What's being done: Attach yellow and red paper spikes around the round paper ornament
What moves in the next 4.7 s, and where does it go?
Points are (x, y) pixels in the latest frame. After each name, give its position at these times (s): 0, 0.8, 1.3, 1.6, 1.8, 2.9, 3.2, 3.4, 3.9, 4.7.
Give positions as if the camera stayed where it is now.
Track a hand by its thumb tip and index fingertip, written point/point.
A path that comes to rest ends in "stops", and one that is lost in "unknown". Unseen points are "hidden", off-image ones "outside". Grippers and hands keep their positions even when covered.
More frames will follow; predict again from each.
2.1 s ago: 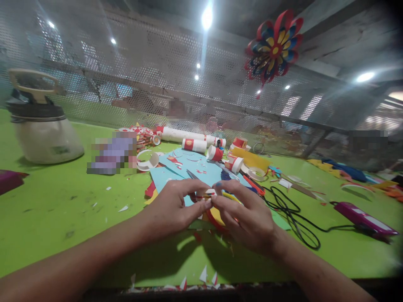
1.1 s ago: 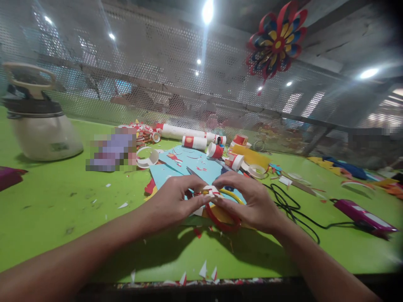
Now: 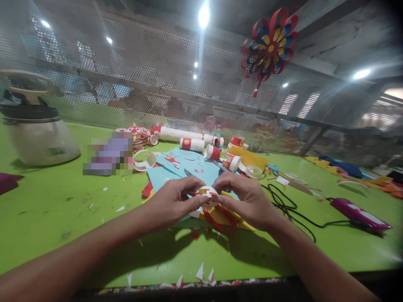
round red-and-white paper ornament with spikes: (208, 195) (206, 196) (208, 193) (211, 195) (212, 196) (200, 175) (201, 176) (201, 180) (204, 182) (212, 198)
left hand: (210, 198)/(210, 200) (209, 196)/(208, 197) (206, 200)/(217, 184) (210, 203)/(221, 188) (208, 203)/(219, 187) (199, 180)/(198, 182) (203, 182)/(204, 185) (208, 187)/(208, 186) (211, 195)/(210, 190) (208, 188)/(219, 196)
right hand: (216, 197)/(214, 196) (216, 194)/(210, 193) (220, 195)/(210, 185) (222, 196)/(215, 189) (223, 197)/(216, 190) (210, 194)/(207, 192) (212, 187)/(206, 185) (215, 183)/(211, 185) (214, 182)/(209, 184) (218, 188)/(213, 176)

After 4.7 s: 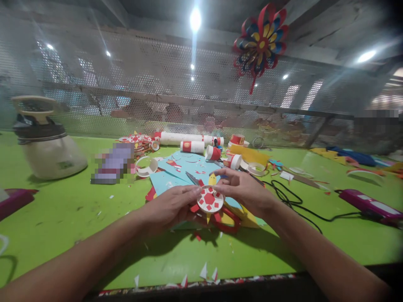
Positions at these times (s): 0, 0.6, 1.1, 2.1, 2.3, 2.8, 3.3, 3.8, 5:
round red-and-white paper ornament with spikes: (210, 199) (190, 175) (197, 178) (200, 179) (201, 180) (201, 180) (199, 179) (201, 180) (200, 184)
left hand: (205, 190)/(217, 196) (186, 171)/(195, 177) (193, 173)/(202, 181) (194, 175)/(198, 180) (195, 175)/(198, 181) (194, 176)/(201, 178) (195, 174)/(202, 179) (196, 175)/(203, 180) (194, 179)/(201, 186)
right hand: (215, 189)/(211, 177) (208, 191)/(211, 200) (200, 198)/(205, 206) (201, 201)/(204, 205) (201, 201)/(202, 203) (201, 201)/(201, 203) (199, 202)/(206, 209) (200, 201)/(208, 208) (209, 182)/(209, 195)

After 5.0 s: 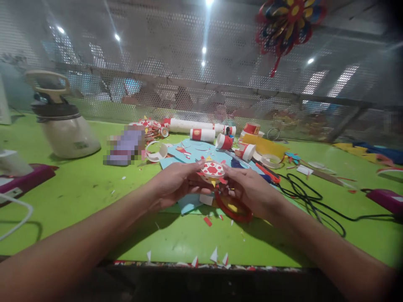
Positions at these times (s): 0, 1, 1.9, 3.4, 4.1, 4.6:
round red-and-white paper ornament with spikes: (213, 170) (213, 171) (217, 170) (213, 161) stops
left hand: (207, 164)/(214, 172) (206, 167)/(216, 175) (212, 170)/(215, 164) (209, 162)/(208, 162) (212, 164)/(211, 162) (211, 164)/(211, 162)
right hand: (223, 168)/(222, 182) (221, 171)/(221, 183) (224, 177)/(222, 177) (217, 182)/(223, 190) (211, 187)/(219, 197) (213, 188)/(223, 199)

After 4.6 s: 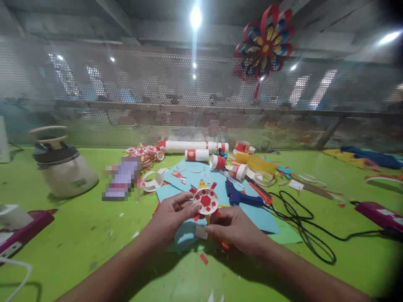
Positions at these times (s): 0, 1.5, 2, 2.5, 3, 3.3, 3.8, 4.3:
round red-and-white paper ornament with spikes: (206, 201) (205, 203) (212, 212) (214, 214) (207, 215) (206, 218) (212, 207) (214, 206)
left hand: (201, 205)/(202, 200) (202, 206)/(205, 199) (210, 215)/(210, 208) (211, 219)/(212, 207) (201, 202)/(208, 208) (201, 208)/(204, 212) (201, 203)/(209, 209) (208, 218)/(209, 221)
right hand: (204, 230)/(215, 237) (222, 201)/(231, 217) (220, 197)/(222, 202) (221, 200)/(222, 203) (212, 210)/(215, 216) (210, 213)/(211, 216) (218, 200)/(217, 206) (220, 198)/(215, 206)

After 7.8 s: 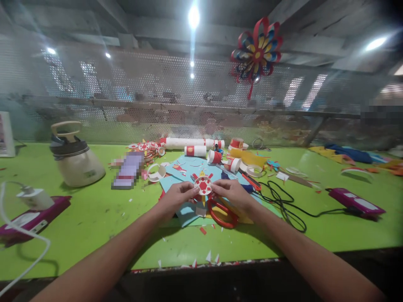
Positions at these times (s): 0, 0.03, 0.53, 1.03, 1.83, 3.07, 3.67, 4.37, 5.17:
round red-and-white paper ornament with spikes: (203, 185) (202, 186) (206, 165) (201, 160) (191, 175) (187, 176) (153, 152) (126, 134) (127, 140)
left hand: (201, 188)/(200, 195) (201, 189)/(200, 195) (198, 186)/(198, 189) (205, 204)/(204, 205) (196, 185)/(188, 169) (194, 182)/(188, 171) unknown
right hand: (211, 186)/(210, 192) (210, 187)/(209, 192) (211, 164)/(210, 167) (206, 160)/(205, 160) (199, 175)/(202, 184) (204, 171)/(202, 184) (201, 181)/(203, 192) (198, 185)/(200, 196) (199, 185)/(203, 197)

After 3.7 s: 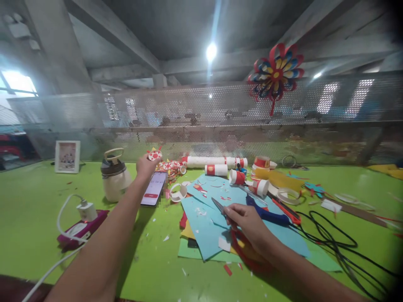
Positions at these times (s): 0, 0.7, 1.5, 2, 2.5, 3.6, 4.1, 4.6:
round red-and-white paper ornament with spikes: (176, 173) (154, 155) (155, 160) (159, 163) (160, 163) hidden hidden hidden

